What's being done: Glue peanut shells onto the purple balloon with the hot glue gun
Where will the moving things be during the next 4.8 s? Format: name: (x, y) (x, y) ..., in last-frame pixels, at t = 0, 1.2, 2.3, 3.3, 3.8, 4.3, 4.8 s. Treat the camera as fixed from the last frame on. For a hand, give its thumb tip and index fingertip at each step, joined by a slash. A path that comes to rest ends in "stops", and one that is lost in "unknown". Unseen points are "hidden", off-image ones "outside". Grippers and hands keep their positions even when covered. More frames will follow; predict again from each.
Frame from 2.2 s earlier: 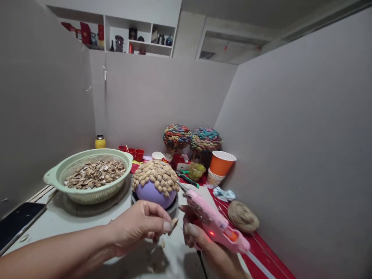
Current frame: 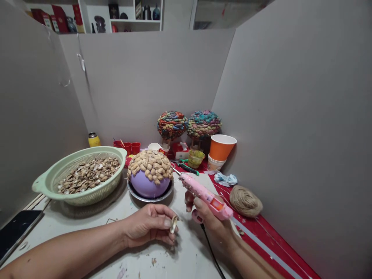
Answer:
pink hot glue gun: (206, 198) hidden (196, 223) stops
peanut shell: (174, 225) (166, 209) (160, 196) stops
left hand: (173, 223)/(175, 218) (165, 211)/(166, 207) (161, 196)/(159, 193) stops

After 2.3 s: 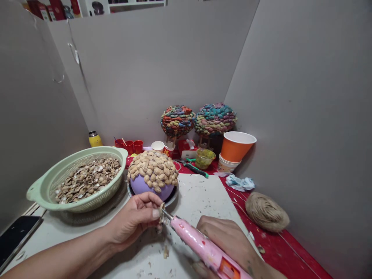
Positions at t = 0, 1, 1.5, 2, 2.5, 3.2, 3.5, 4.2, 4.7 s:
peanut shell: (162, 212) (161, 212) (162, 214) (162, 213) (163, 212) (162, 210) (161, 209) (160, 206) (159, 205)
left hand: (163, 213)/(161, 208) (164, 215)/(160, 209) (165, 215)/(160, 209) (163, 215)/(160, 210) (163, 215)/(160, 208) (162, 212)/(158, 206) (162, 211)/(159, 205) (160, 209)/(156, 202) (160, 208)/(155, 201)
right hand: (194, 250)/(211, 262) (193, 246)/(207, 260) (194, 243)/(212, 256) (194, 242)/(210, 253) (194, 243)/(210, 254) (195, 243)/(212, 256) (194, 243)/(209, 254) (197, 244)/(212, 259) (197, 244)/(213, 258)

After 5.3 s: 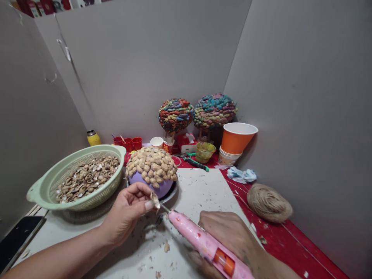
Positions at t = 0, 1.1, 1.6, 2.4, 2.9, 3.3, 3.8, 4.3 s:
pink hot glue gun: (206, 246) (208, 249) (206, 248) (206, 249) (206, 250) (206, 250) (204, 248) (235, 210)
peanut shell: (155, 201) (159, 207) (158, 205) (157, 202) (156, 201) (155, 200) (154, 200) (135, 190)
left hand: (156, 203)/(151, 197) (160, 213)/(156, 204) (158, 210)/(154, 201) (157, 205)/(152, 198) (155, 204)/(151, 197) (154, 203)/(150, 196) (155, 201)/(150, 196) (134, 195)/(130, 187)
right hand: (191, 240)/(209, 250) (192, 245)/(208, 253) (195, 243)/(210, 255) (189, 246)/(208, 252) (191, 245)/(208, 252) (191, 246)/(209, 254) (190, 240)/(208, 251) (215, 207)/(229, 216)

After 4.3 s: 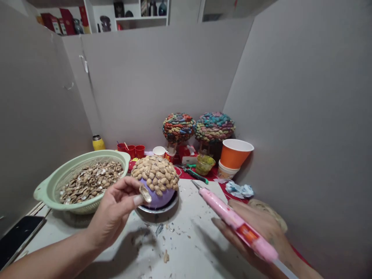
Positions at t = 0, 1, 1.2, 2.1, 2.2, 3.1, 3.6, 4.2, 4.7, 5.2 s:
pink hot glue gun: (234, 221) (204, 215) stops
peanut shell: (145, 195) (134, 191) (137, 190) (143, 189) (141, 188) (141, 184) (142, 183) (141, 186) stops
left hand: (144, 199)/(140, 191) (127, 197)/(131, 194) (131, 196)/(138, 192) (136, 199)/(144, 190) (136, 194)/(140, 191) (138, 189)/(139, 190) (138, 189)/(141, 191) (138, 195)/(143, 188) (135, 198)/(138, 197) (138, 193)/(140, 195)
right hand: (216, 217)/(228, 227) (162, 173)/(160, 164) (150, 169)/(147, 157) (151, 167)/(148, 161) stops

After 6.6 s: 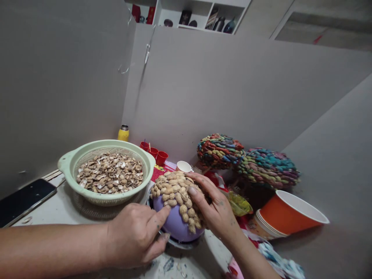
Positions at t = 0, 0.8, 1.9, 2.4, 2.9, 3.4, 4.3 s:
left hand: (165, 234)/(172, 210) (162, 247)/(172, 211) outside (166, 208)/(171, 178) (169, 205)/(174, 178) (170, 204)/(175, 180) (158, 211)/(162, 184)

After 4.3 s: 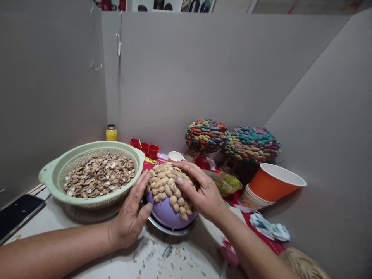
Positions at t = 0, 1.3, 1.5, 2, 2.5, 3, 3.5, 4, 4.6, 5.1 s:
pink hot glue gun: (229, 253) (229, 253) (229, 253) (229, 253) (230, 249) (232, 245) (238, 253) outside (266, 251) (267, 255)
left hand: (149, 206)/(149, 179) (156, 198)/(154, 172) (154, 199)/(152, 173) (151, 202)/(147, 174) unknown
right hand: (177, 178)/(172, 168) (178, 178)/(173, 168) (177, 179)/(173, 169) (204, 173)/(197, 165) (207, 188)/(190, 183) (236, 264)/(231, 239) outside/(241, 245) (310, 258)/(278, 241) (233, 240)/(219, 241) (232, 242)/(218, 247)

